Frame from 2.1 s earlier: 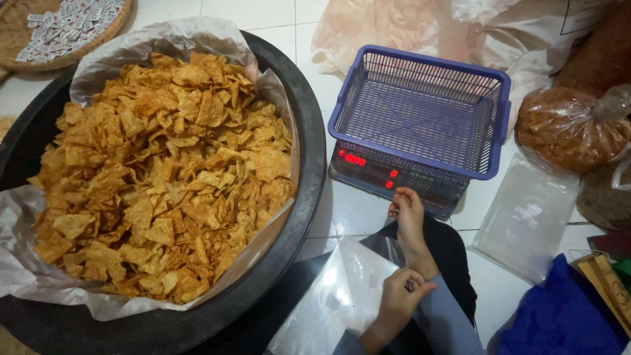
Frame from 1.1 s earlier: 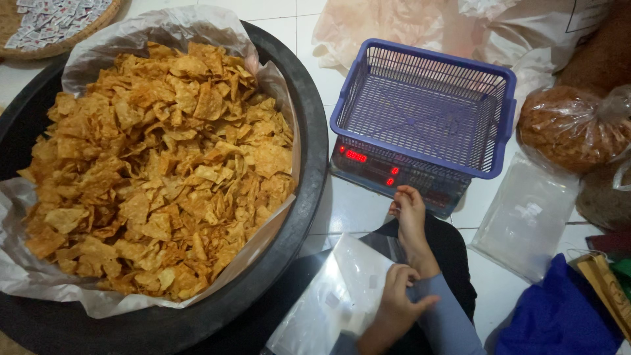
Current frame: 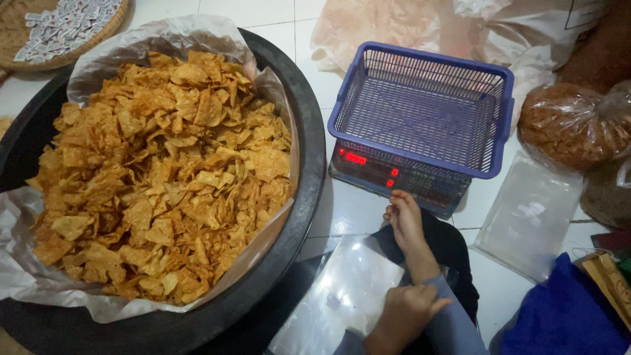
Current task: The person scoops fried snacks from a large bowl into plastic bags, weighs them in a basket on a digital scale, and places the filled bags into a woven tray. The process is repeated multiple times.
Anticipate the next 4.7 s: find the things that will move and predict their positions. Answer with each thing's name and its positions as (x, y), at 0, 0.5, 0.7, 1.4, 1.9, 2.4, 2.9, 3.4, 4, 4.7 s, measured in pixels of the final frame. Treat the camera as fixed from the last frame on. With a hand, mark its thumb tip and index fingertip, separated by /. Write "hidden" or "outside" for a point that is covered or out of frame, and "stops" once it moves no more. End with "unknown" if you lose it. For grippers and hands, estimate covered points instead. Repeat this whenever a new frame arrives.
clear plastic bag: (377, 242) (375, 240) (368, 230) (386, 268) (269, 236) (161, 221) (185, 221) (182, 215) (176, 218) (202, 217)
handful of fried chips: hidden hidden hidden hidden hidden hidden hidden hidden (245, 202) (171, 166)
left hand: (447, 306)/(426, 304) (422, 290)/(420, 268) (379, 259)/(388, 241) (390, 274)/(393, 259) (351, 288)/(339, 265) (97, 215)/(109, 212) (172, 197)/(182, 193) (160, 193)/(168, 187) (151, 197)/(159, 190) (176, 184)/(187, 179)
right hand: (393, 200)/(394, 194) (394, 199)/(394, 194) (414, 196)/(417, 191) (358, 259)/(352, 234) (336, 285)/(320, 274) (209, 181)/(202, 169) (273, 158)/(271, 150) (256, 178)/(247, 171) (249, 205)/(234, 200) (176, 177)/(160, 150)

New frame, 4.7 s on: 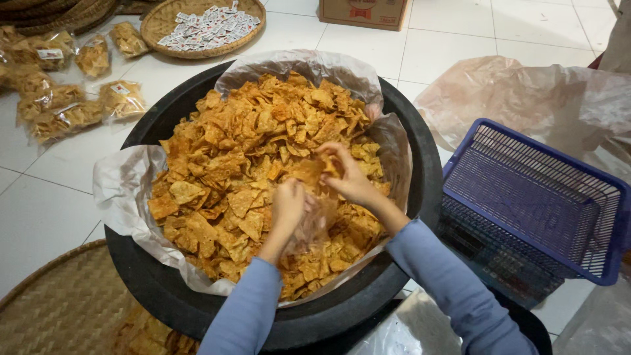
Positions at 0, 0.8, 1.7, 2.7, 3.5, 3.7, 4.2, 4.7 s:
clear plastic bag: (310, 219) (297, 210) (302, 208) (309, 214) (279, 196) (282, 197) stops
handful of fried chips: (320, 168) (307, 179) hidden hidden hidden hidden hidden hidden
handful of fried chips: hidden hidden (345, 243) (326, 169) hidden hidden hidden hidden
handful of fried chips: hidden hidden hidden hidden hidden hidden (320, 212) (315, 195)
left hand: (301, 183)/(308, 182) (283, 176)/(287, 167) (289, 174)/(293, 168) (314, 185)/(303, 160) (259, 167)/(264, 167) (260, 166)/(266, 166) (289, 185)/(260, 164) (289, 189)/(278, 181)
right hand: (320, 178)/(317, 152) (324, 187)/(315, 164) (354, 252)/(349, 244) (331, 175)/(330, 152) (307, 199)/(306, 176) (309, 205)/(306, 182) (320, 224)/(315, 188) (312, 196)/(310, 183)

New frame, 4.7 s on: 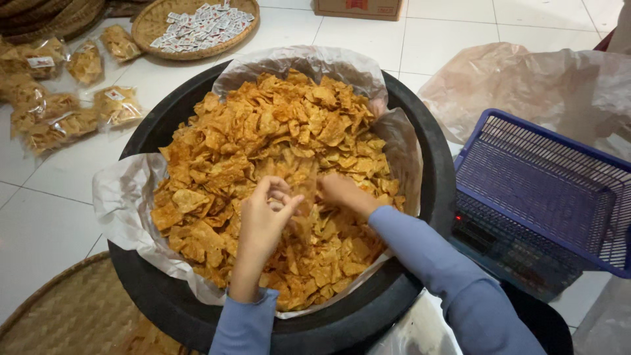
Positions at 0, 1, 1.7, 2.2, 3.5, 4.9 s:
clear plastic bag: (299, 202) (317, 198) (325, 204) (279, 198) (279, 194) (270, 201)
handful of fried chips: (323, 197) (320, 165) hidden hidden hidden hidden
left hand: (301, 196)/(289, 188) (330, 199)/(323, 191) (335, 203)/(328, 199) (256, 177)/(252, 178) (260, 172)/(258, 171) (250, 175)/(245, 174)
right hand: (320, 199)/(317, 185) (335, 172)/(329, 157) (368, 134)/(359, 127) (321, 220)/(322, 188) (325, 212)/(324, 201) (317, 147)/(313, 140)

